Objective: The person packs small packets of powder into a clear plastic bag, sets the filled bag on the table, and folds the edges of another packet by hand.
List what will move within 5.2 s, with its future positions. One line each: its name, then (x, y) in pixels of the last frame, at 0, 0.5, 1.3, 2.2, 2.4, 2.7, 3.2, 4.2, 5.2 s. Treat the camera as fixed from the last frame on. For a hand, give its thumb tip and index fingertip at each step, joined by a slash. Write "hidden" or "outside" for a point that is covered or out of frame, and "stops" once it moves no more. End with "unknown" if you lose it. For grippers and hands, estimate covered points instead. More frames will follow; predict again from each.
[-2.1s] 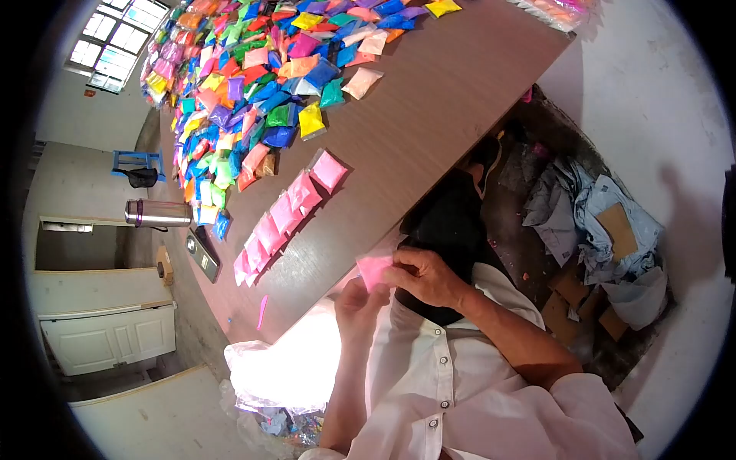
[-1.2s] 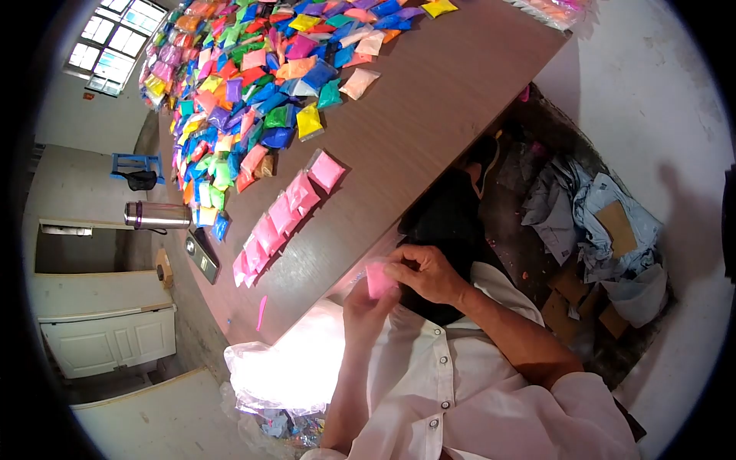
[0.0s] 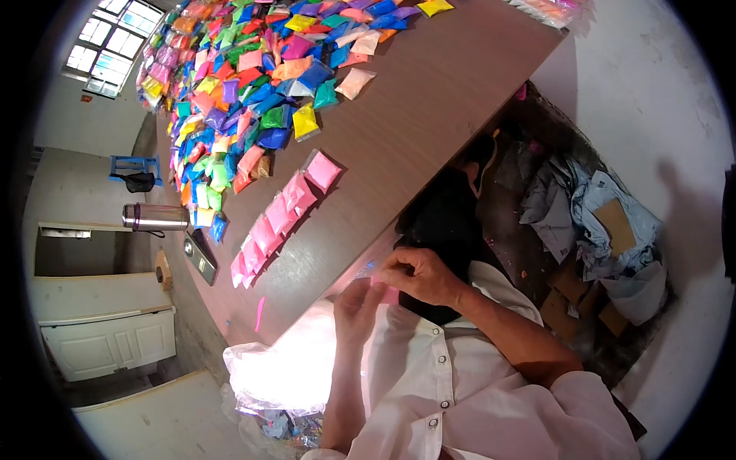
pink powder packet: (386, 290) (385, 290) (383, 282) (387, 296) (386, 290) (385, 288) (386, 285) (390, 334) (420, 319)
left hand: (379, 286)/(382, 282) (388, 287)/(390, 291) (392, 290)/(391, 284) (382, 286)/(387, 286) (376, 287)/(383, 292) (377, 288)/(384, 293) (392, 293)/(392, 289) (409, 330)/(398, 337) (410, 305)/(411, 307)
right hand: (385, 276)/(385, 275) (383, 272)/(383, 273) (385, 264)/(386, 264) (382, 277)/(383, 276) (384, 271)/(385, 271) (385, 269)/(385, 269) (386, 268)/(385, 267) (402, 330)/(399, 320) (419, 300)/(418, 295)

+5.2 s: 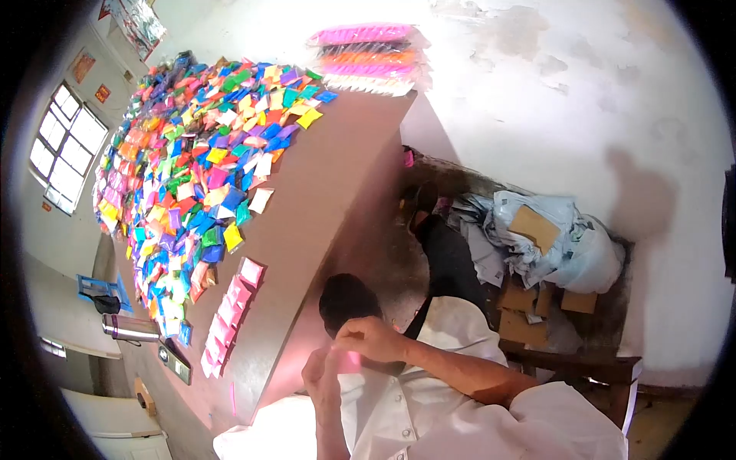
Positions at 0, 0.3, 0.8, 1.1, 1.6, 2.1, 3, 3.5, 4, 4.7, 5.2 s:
pink powder packet: (347, 360) (342, 350) (333, 343) (328, 337) (328, 328) (325, 327) (330, 334) (335, 339) (341, 344) stops
left hand: (334, 350)/(338, 353) (330, 345)/(331, 344) (321, 340)/(325, 338) (322, 339)/(328, 341) (326, 337)/(331, 339) (328, 341)/(328, 339) (329, 340)/(329, 337) (327, 334)/(329, 339) (331, 337)/(332, 334) (324, 340)/(328, 339) (324, 338)/(330, 339)
right hand: (339, 344)/(340, 343) (332, 334)/(333, 332) (332, 338)/(330, 334) (329, 328)/(327, 328) (334, 333)/(329, 328) (329, 333)/(327, 327) (334, 334)/(332, 334) (335, 328)/(335, 329) (335, 330)/(333, 330) (331, 336)/(330, 335) (334, 343)/(332, 340)

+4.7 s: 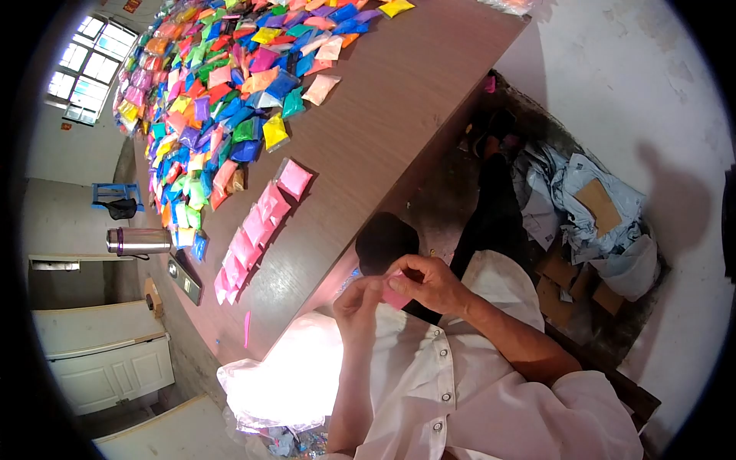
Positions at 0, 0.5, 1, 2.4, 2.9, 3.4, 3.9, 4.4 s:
pink powder packet: (396, 293) (400, 289) (392, 284) (382, 280) (391, 286) (395, 294) (395, 297) (394, 288)
left hand: (378, 283)/(382, 282) (379, 281)/(384, 282) (369, 275)/(375, 281) (356, 271)/(364, 277) (368, 275)/(373, 281) stops

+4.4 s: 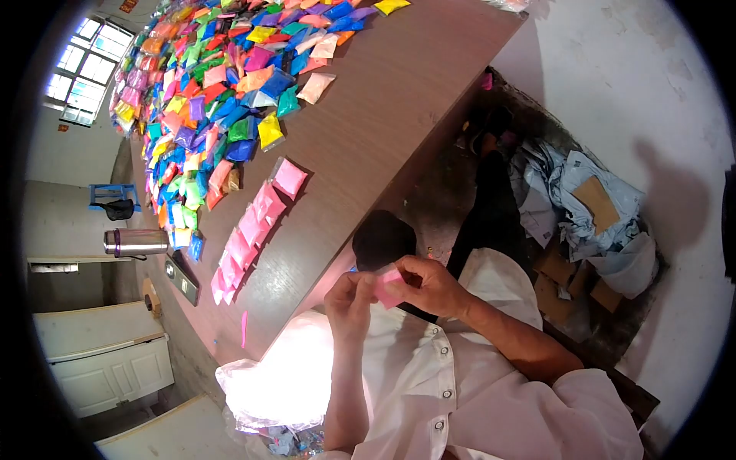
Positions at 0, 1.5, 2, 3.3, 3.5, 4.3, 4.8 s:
pink powder packet: (390, 287) (360, 229) (284, 175) stops
left hand: (370, 275)/(374, 278) (277, 285)/(291, 282) (259, 286)/(258, 285) (270, 281)/(263, 280) (271, 282)/(262, 281) (267, 280)/(260, 281) (250, 402)/(242, 406)
right hand: (392, 283)/(392, 280) (373, 243)/(373, 233) (289, 171)/(293, 160) (318, 178)/(316, 170) (315, 181)/(314, 175) (317, 177)/(318, 172) (322, 169)/(325, 161)

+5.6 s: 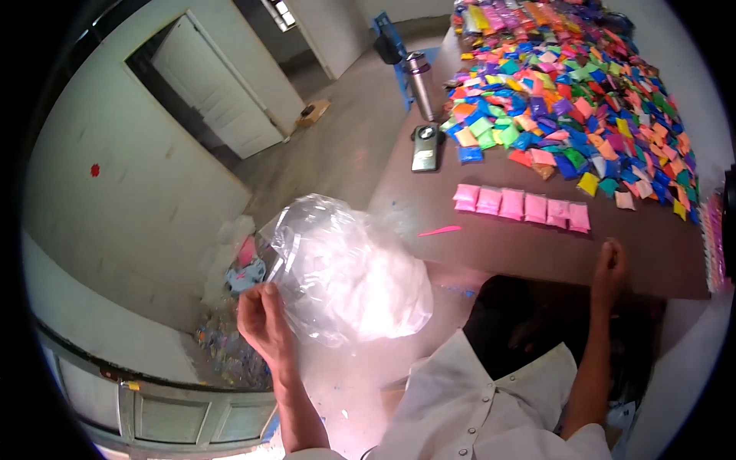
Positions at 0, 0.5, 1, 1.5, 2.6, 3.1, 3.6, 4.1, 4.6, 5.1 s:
clear plastic bag: (292, 244) (575, 312) (575, 345) (572, 335) (588, 337) (588, 345) (602, 339) (617, 308) (620, 300) (612, 305)
left hand: (274, 287)/(278, 290) (547, 360)/(550, 351) (559, 326)/(560, 303) (554, 299)/(546, 293) (558, 333)/(559, 325) (549, 337)/(550, 331) (527, 316)/(529, 320) (551, 377)/(554, 359) (570, 348)/(563, 353) (553, 349)/(543, 352)
right hand: (602, 247)/(602, 241) (614, 309)/(606, 300) (605, 322)/(602, 316) (623, 326)/(619, 321) (638, 325)/(635, 322) (643, 329)/(640, 328) (663, 334)/(660, 331) (663, 337)/(659, 332) stops

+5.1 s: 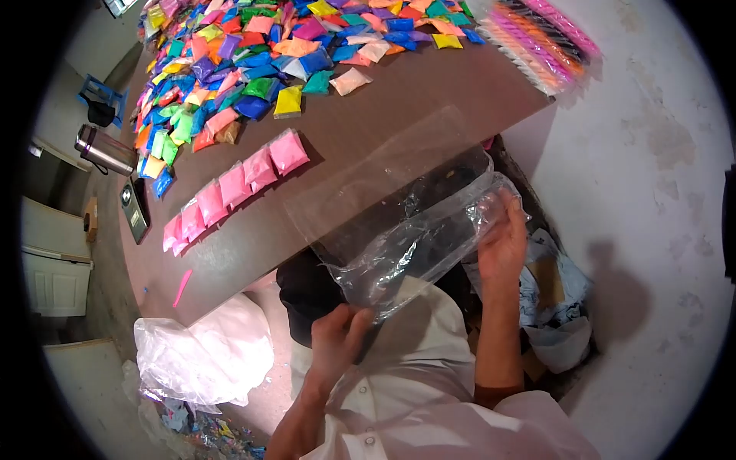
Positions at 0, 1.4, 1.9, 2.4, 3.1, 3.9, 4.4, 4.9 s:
pink powder packet: (287, 152) (287, 152) (287, 152) (287, 152) (287, 152) (246, 188) (205, 216) (207, 218)
row of pink powder packets: (224, 194) (224, 194) (224, 194) (224, 194) (224, 194) (190, 221) (161, 253) (163, 253)
clear plastic bag: (403, 213) (413, 265) (395, 271) (403, 230) (385, 184) (377, 146) (305, 151) (295, 159)
left hand: (367, 312)/(362, 320) (402, 271)/(377, 248) (367, 229)/(383, 236) (389, 328)/(390, 321) (395, 255)/(393, 242) (258, 199)/(252, 175) (201, 223)/(189, 197) (198, 225)/(192, 205)
right hand: (513, 200)/(506, 191) (474, 235)/(460, 227) (478, 213)/(454, 222) (509, 166)/(483, 174) (453, 213)/(451, 188) (451, 151)/(445, 131) (352, 136)/(351, 118) (349, 149)/(349, 132)

